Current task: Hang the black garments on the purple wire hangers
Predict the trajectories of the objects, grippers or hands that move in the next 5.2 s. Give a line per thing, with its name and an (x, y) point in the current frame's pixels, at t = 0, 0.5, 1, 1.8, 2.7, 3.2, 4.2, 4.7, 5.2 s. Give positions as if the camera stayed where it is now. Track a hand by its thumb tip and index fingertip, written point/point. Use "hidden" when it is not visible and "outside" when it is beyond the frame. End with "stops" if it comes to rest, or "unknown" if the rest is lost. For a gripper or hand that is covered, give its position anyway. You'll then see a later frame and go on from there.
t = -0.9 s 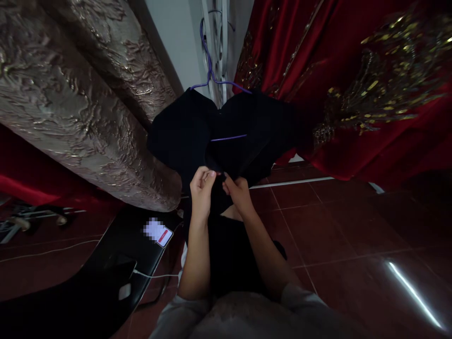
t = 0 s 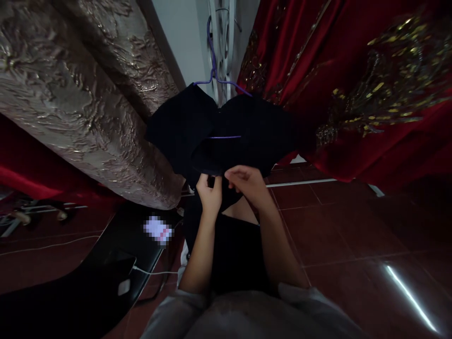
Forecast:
black garment: (219, 147) (219, 146) (218, 145) (217, 146) (223, 157) (236, 155) (208, 170) (217, 164) (214, 161)
left hand: (217, 173)/(218, 174) (223, 174)/(224, 176) (219, 175)/(220, 174) (220, 176)/(223, 176) (202, 101)/(196, 99) (204, 152)/(200, 154) (188, 162)/(191, 161) (170, 147)/(163, 155) (172, 139)/(161, 151)
right hand: (225, 170)/(226, 174) (231, 171)/(246, 171) (223, 173)/(224, 176) (224, 176)/(225, 184) (221, 135)/(224, 145) (240, 165)/(238, 168) (225, 127)/(226, 127) (254, 123)/(270, 135) (255, 126)/(269, 136)

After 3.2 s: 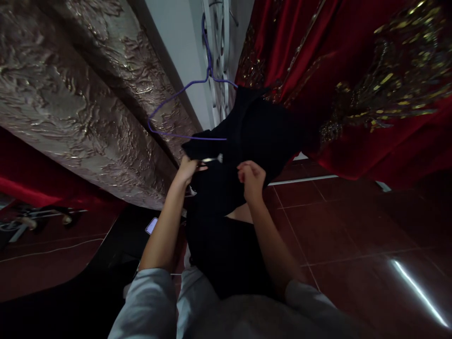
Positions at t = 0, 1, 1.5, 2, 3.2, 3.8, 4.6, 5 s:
black garment: (237, 155) (208, 172) (217, 166) (214, 163) (229, 140) (218, 182) (223, 137) (217, 138)
purple wire hanger: (210, 80) (210, 80) (218, 76) (220, 77) (214, 78) (183, 129) (234, 59) (228, 60)
left hand: (204, 154)/(200, 156) (187, 165)/(190, 164) (169, 150)/(162, 159) (171, 142)/(159, 154) (184, 105)/(177, 103) (194, 126)/(191, 136) (142, 127)/(170, 122) (185, 152)/(175, 144)
right hand: (241, 166)/(239, 169) (224, 128)/(225, 128) (254, 123)/(271, 135) (255, 125)/(270, 136) (323, 85)/(290, 98) (250, 152)/(242, 136) (284, 113)/(291, 64) (277, 125)/(279, 74)

